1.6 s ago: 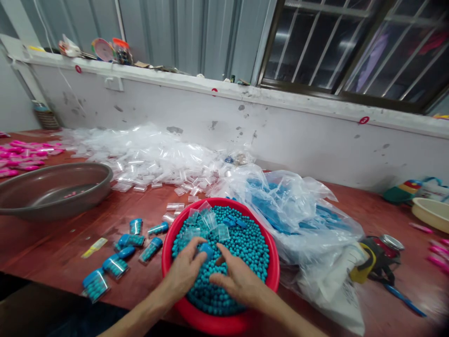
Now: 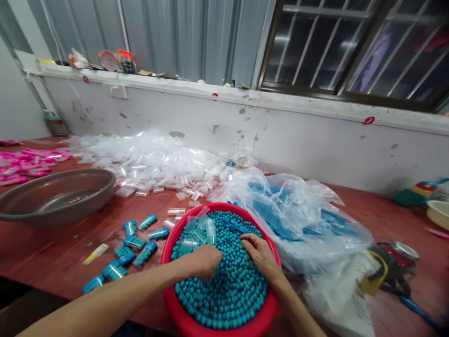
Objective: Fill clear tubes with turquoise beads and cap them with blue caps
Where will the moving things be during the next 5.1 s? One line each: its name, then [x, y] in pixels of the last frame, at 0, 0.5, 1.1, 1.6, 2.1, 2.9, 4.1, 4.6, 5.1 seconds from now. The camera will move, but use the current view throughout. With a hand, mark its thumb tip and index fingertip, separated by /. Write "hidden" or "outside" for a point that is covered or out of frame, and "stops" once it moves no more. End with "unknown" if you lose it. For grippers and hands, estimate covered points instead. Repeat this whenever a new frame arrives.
clear bead tube with blue cap: hidden [231, 259] [221, 260] [217, 263] [212, 261] [208, 266] [213, 271] [216, 272] [219, 271]
left hand: [209, 273]/[212, 274] [241, 261]/[240, 256] [228, 262]/[226, 251] [224, 263]/[223, 256] [217, 257]/[216, 252] [216, 260]/[214, 256] [223, 265]/[224, 259] [223, 266]/[223, 256] [224, 270]/[225, 258]
right hand: [242, 242]/[239, 241] [250, 237]/[244, 237] [240, 242]/[237, 238] [251, 250]/[235, 244] [223, 252]/[231, 248] [220, 250]/[218, 250] [231, 264]/[220, 260] [232, 274]/[218, 269] [230, 274]/[220, 267]

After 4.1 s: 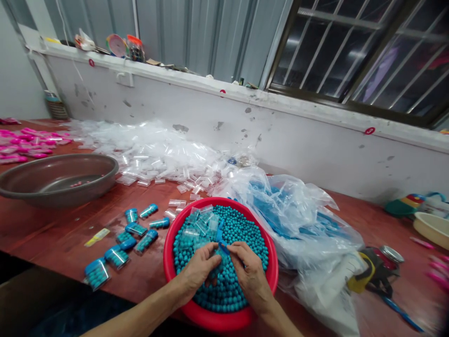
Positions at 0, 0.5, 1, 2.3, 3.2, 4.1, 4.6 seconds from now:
clear bead tube with blue cap: [215, 259] [218, 260] [220, 260] [219, 262] [220, 260] [222, 265] [223, 268]
left hand: [226, 254]/[226, 249] [226, 255]/[224, 246] [226, 258]/[226, 248] [224, 276]/[226, 249] [226, 277]/[225, 250] [225, 278]/[225, 256] [224, 282]/[227, 253]
right hand: [233, 253]/[223, 249] [234, 263]/[221, 257] [231, 263]/[222, 256] [233, 262]/[221, 263] [232, 261]/[222, 256] [232, 265]/[222, 258] [234, 269]/[231, 281]

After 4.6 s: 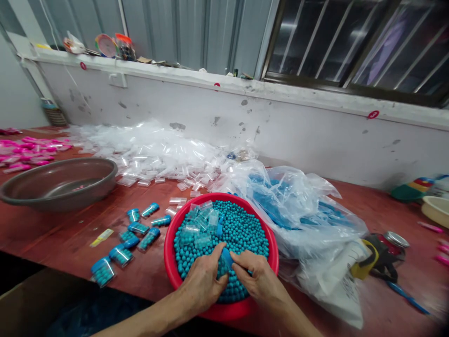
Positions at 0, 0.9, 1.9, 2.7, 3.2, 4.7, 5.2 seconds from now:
clear bead tube with blue cap: [224, 261] [226, 257] [155, 227] [132, 245] stops
clear bead tube with blue cap: hidden hidden hidden hidden [229, 247] [221, 250] [221, 252]
left hand: [224, 274]/[227, 246] [226, 267]/[228, 240] [161, 226]/[157, 209] [224, 252]/[222, 249] [239, 242]/[234, 238] [229, 245]/[226, 237] [227, 249]/[227, 243]
right hand: [233, 262]/[230, 273] [229, 259]/[225, 239] [221, 260]/[217, 249] [236, 236]/[231, 238] [249, 234]/[246, 238] [230, 242]/[222, 250] [235, 243]/[230, 226]

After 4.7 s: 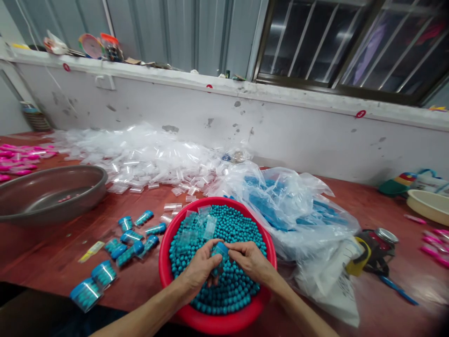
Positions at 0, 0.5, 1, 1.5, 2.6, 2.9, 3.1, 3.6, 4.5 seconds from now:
clear bead tube with blue cap: [218, 258] [218, 261] [218, 255] [207, 254] [146, 247] [134, 245] stops
left hand: [226, 253]/[224, 244] [225, 257]/[224, 251] [225, 254]/[225, 243] [210, 254]/[213, 245] [142, 249]/[155, 234] [157, 249]/[160, 230] [175, 241]/[178, 225] [192, 195]/[190, 192] [210, 237]/[221, 234]
right hand: [227, 250]/[220, 259] [232, 251]/[227, 233] [212, 283]/[218, 239] [211, 288]/[214, 245] [209, 253]/[207, 249] [213, 248]/[212, 244] [214, 247]/[212, 241] [214, 234]/[213, 219] [222, 250]/[221, 237]

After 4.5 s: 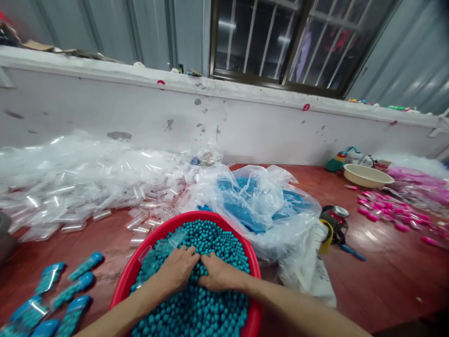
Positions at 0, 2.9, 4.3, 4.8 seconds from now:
handful of blue caps: hidden [242, 229] [208, 264] [208, 264]
left hand: [186, 267]/[199, 257] [225, 208]/[224, 207] [159, 307]/[165, 289] [186, 292]/[187, 281]
right hand: [201, 281]/[199, 262] [230, 205]/[227, 205] [171, 288]/[168, 272] [186, 280]/[185, 275]

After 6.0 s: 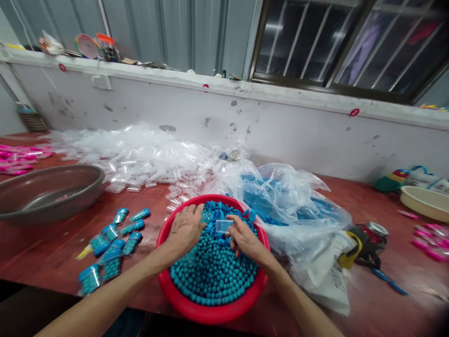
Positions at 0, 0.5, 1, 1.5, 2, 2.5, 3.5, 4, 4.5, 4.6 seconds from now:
clear bead tube with blue cap: hidden [217, 240] [225, 257] [215, 250] [211, 250] [215, 254] stops
left hand: [204, 228]/[206, 214] [214, 249]/[215, 248] [234, 259]/[233, 256] [224, 253]/[222, 251] [219, 252]/[215, 252] [222, 254]/[220, 251] [222, 251]/[222, 241] stops
right hand: [231, 226]/[228, 219] [231, 231]/[226, 227] [245, 249]/[241, 248] [234, 249]/[231, 250] [225, 250]/[215, 237] [227, 251]/[219, 240] [225, 252]/[216, 245] [227, 251]/[219, 252] [226, 250]/[219, 255] [227, 249]/[220, 248]

